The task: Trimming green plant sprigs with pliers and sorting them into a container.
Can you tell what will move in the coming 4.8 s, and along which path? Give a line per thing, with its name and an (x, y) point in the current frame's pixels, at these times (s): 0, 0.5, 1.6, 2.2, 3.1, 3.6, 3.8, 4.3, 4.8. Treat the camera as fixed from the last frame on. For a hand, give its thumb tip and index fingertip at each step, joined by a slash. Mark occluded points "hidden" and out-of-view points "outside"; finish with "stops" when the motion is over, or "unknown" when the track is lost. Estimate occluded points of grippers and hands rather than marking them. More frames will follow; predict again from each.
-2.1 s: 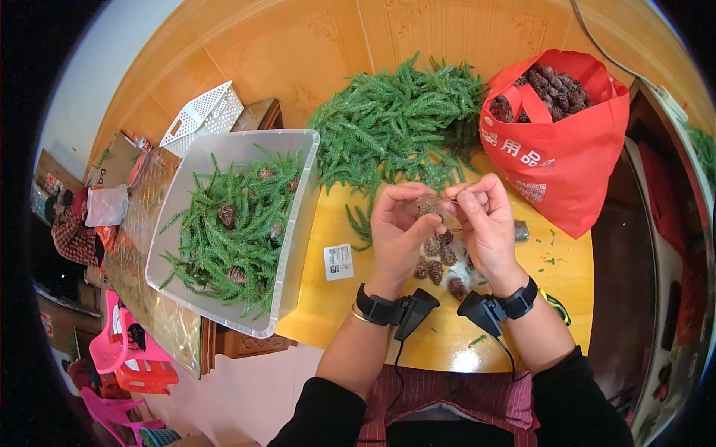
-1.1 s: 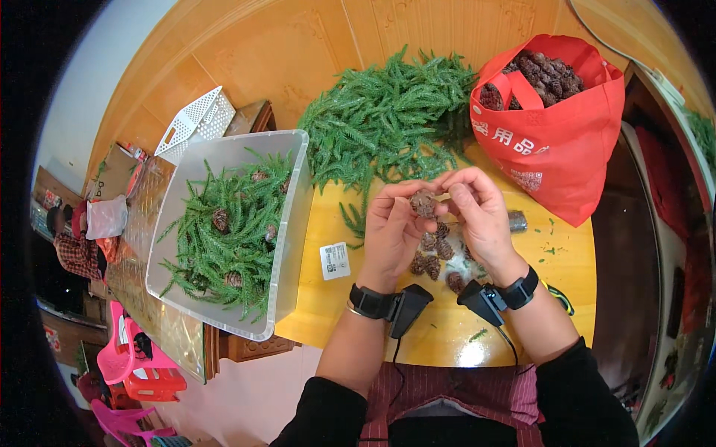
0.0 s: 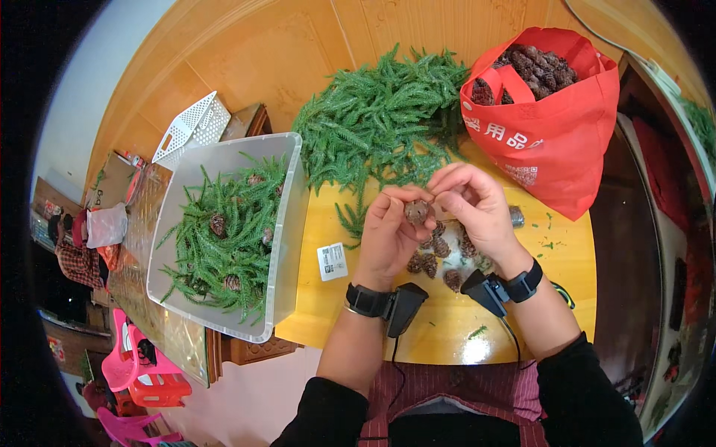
small pine cone with wire: (417, 211) (422, 199) (441, 218) (445, 221) (447, 214) (434, 210) (437, 212) stops
left hand: (391, 199)/(411, 197) (417, 196)/(422, 173) (442, 222)/(454, 201) (441, 224)/(449, 205) (445, 218)/(452, 205) (430, 209)/(439, 197) (432, 212)/(440, 198) (440, 217)/(442, 201) (426, 205)/(438, 196)
right hand: (442, 196)/(439, 191) (442, 196)/(441, 190) (450, 213)/(439, 197) (459, 191)/(447, 198) (449, 185)/(452, 193) (457, 201)/(442, 188) (453, 215)/(438, 194) (451, 204)/(448, 201) (450, 203)/(447, 199)

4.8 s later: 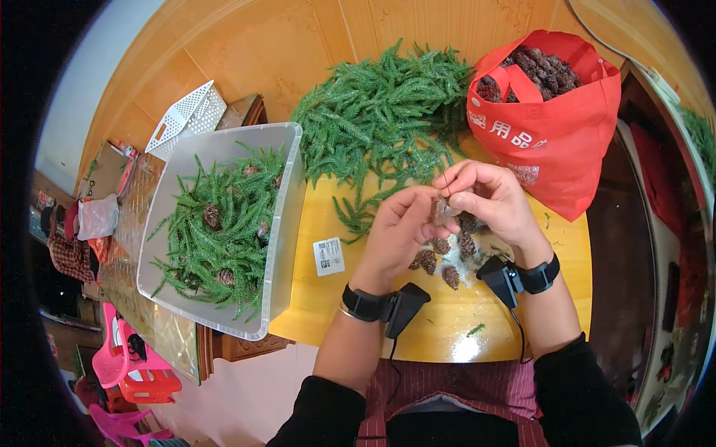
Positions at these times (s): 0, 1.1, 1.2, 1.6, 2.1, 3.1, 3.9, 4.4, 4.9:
small pine cone with wire: (443, 210) (439, 205) (439, 203) (448, 206) (452, 219) (460, 232) (464, 218) (467, 216) (471, 215)
yellow and black pliers: hidden (518, 269) (518, 269) (537, 281) (541, 268) (525, 256) (527, 252) (529, 252) (547, 277)
left hand: (431, 201)/(442, 192) (431, 205)/(435, 188) (435, 205)/(440, 181) (437, 208)/(441, 191) (451, 224)/(455, 199) (449, 212)/(468, 207) (451, 212)/(459, 198) (460, 223)/(457, 204) (461, 220)/(462, 203)
right hand: (455, 199)/(452, 195) (504, 215)/(499, 185) (534, 256)/(535, 223) (544, 301)/(552, 267) (539, 299)/(536, 288) (520, 280)/(541, 279) (520, 274)/(540, 273) (525, 282)/(537, 271) (550, 306)/(561, 298)

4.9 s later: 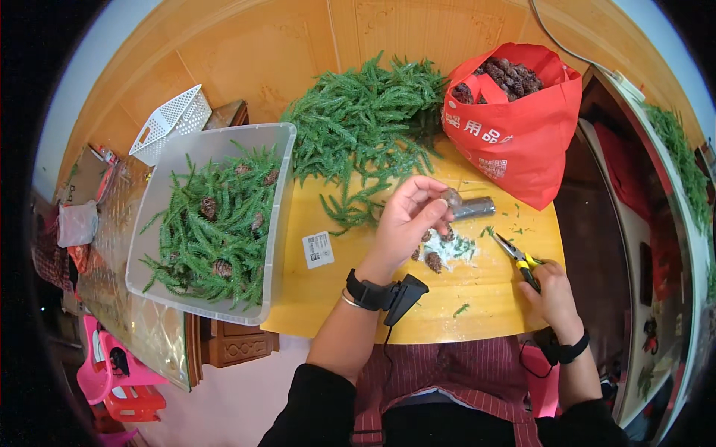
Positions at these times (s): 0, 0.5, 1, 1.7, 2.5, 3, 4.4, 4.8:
small pine cone with wire: (450, 199) (494, 231) (492, 155) (499, 156) (496, 181) (501, 185) hidden (518, 167)
yellow and black pliers: (521, 259) (507, 234) stops
green pine sprig: (351, 209) (351, 209) (351, 209) (351, 209) (351, 209) (351, 209) (353, 207) (405, 182)
left hand: (441, 203)/(441, 190) (479, 227)/(477, 224) (383, 221)/(382, 203) (381, 215)/(376, 187) (401, 230)/(393, 191) (391, 233)/(386, 203) (352, 225)/(345, 209) (386, 188)/(384, 176)
right hand: (527, 284)/(536, 276) (490, 245)/(483, 217) (499, 168)/(484, 134) (505, 167)/(494, 140) (506, 192)/(496, 166) (507, 193)/(500, 173) unknown

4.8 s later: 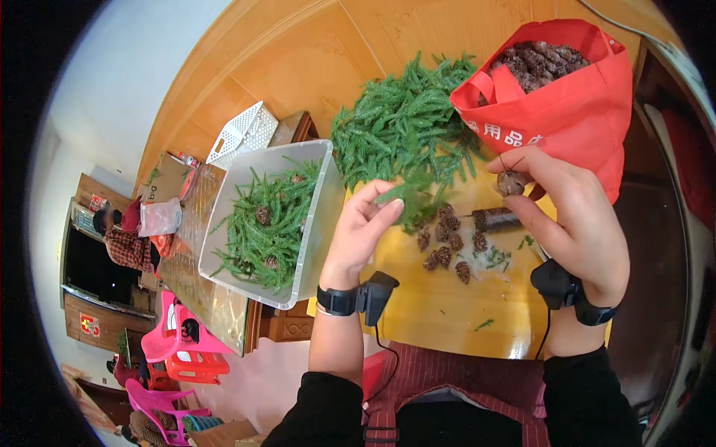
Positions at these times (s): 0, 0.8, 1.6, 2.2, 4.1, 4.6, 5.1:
small pine cone with wire: (511, 183) (485, 168) (475, 176) (490, 196) (479, 182) (482, 181) (476, 167)
green pine sprig: (415, 197) (457, 136) (460, 142) (460, 183) (458, 145) (461, 151) (472, 156)
left hand: (398, 202)/(399, 190) (441, 162)/(434, 141) (465, 172)/(442, 119) (473, 214)/(464, 121) (426, 153)/(413, 142) (429, 157)/(416, 144) (446, 156)/(446, 145)
right hand: (516, 200)/(507, 167) (491, 185)/(479, 153) (479, 188)/(471, 164) (486, 206)/(483, 189) (489, 195)/(485, 166) (487, 199)/(491, 171) (483, 183)/(492, 156)

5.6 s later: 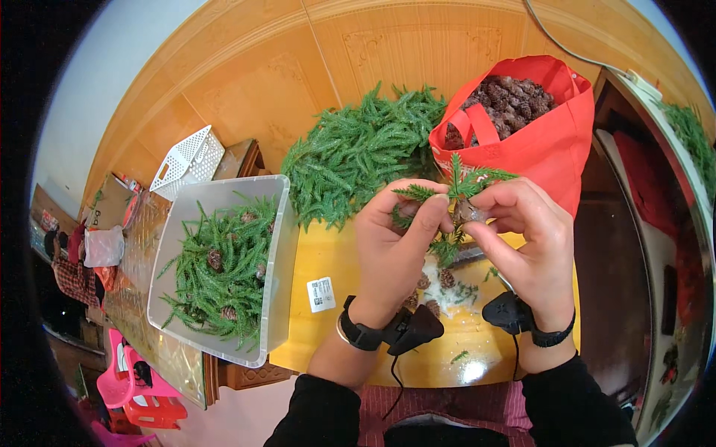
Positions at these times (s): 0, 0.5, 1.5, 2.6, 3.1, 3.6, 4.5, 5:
green pine sprig: (454, 194) (456, 194) (457, 197) (476, 243) (496, 316) (480, 400) (491, 408) (480, 410)
left hand: (442, 201)/(441, 188) (442, 202)/(442, 188) (461, 234)/(439, 199) (471, 267)/(473, 242) (478, 337)/(486, 322) (482, 403)/(481, 391) (481, 407)/(480, 404) (481, 419)/(482, 389)
right hand: (477, 226)/(485, 204) (476, 227)/(484, 204) (481, 227)/(482, 204) (497, 244)/(495, 211) (508, 331)/(511, 308) (502, 401)/(516, 389) (523, 417)/(545, 422) (513, 412)/(524, 402)

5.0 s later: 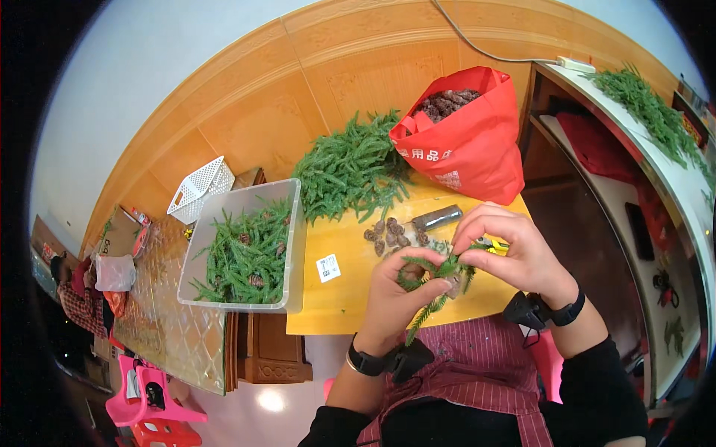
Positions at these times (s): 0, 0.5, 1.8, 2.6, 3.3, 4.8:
small pine cone with wire: hidden hidden hidden (434, 286) (431, 298) (427, 265)
yellow and black pliers: (491, 246) (491, 246) (491, 246) (499, 248) (506, 269) (510, 267)
green pine sprig: (443, 270) (441, 248) (474, 272) (436, 285) (434, 295) (442, 278)
left hand: (449, 285)/(440, 257) (451, 275)/(444, 255) (463, 275)/(461, 271) (431, 275)/(420, 262) (432, 284)/(421, 271) (448, 273)/(444, 254)
right hand: (467, 267)/(469, 253) (464, 253)/(467, 243) (481, 261)/(484, 253) (506, 259)/(512, 254) (510, 293)/(519, 281) (511, 282)/(526, 281)

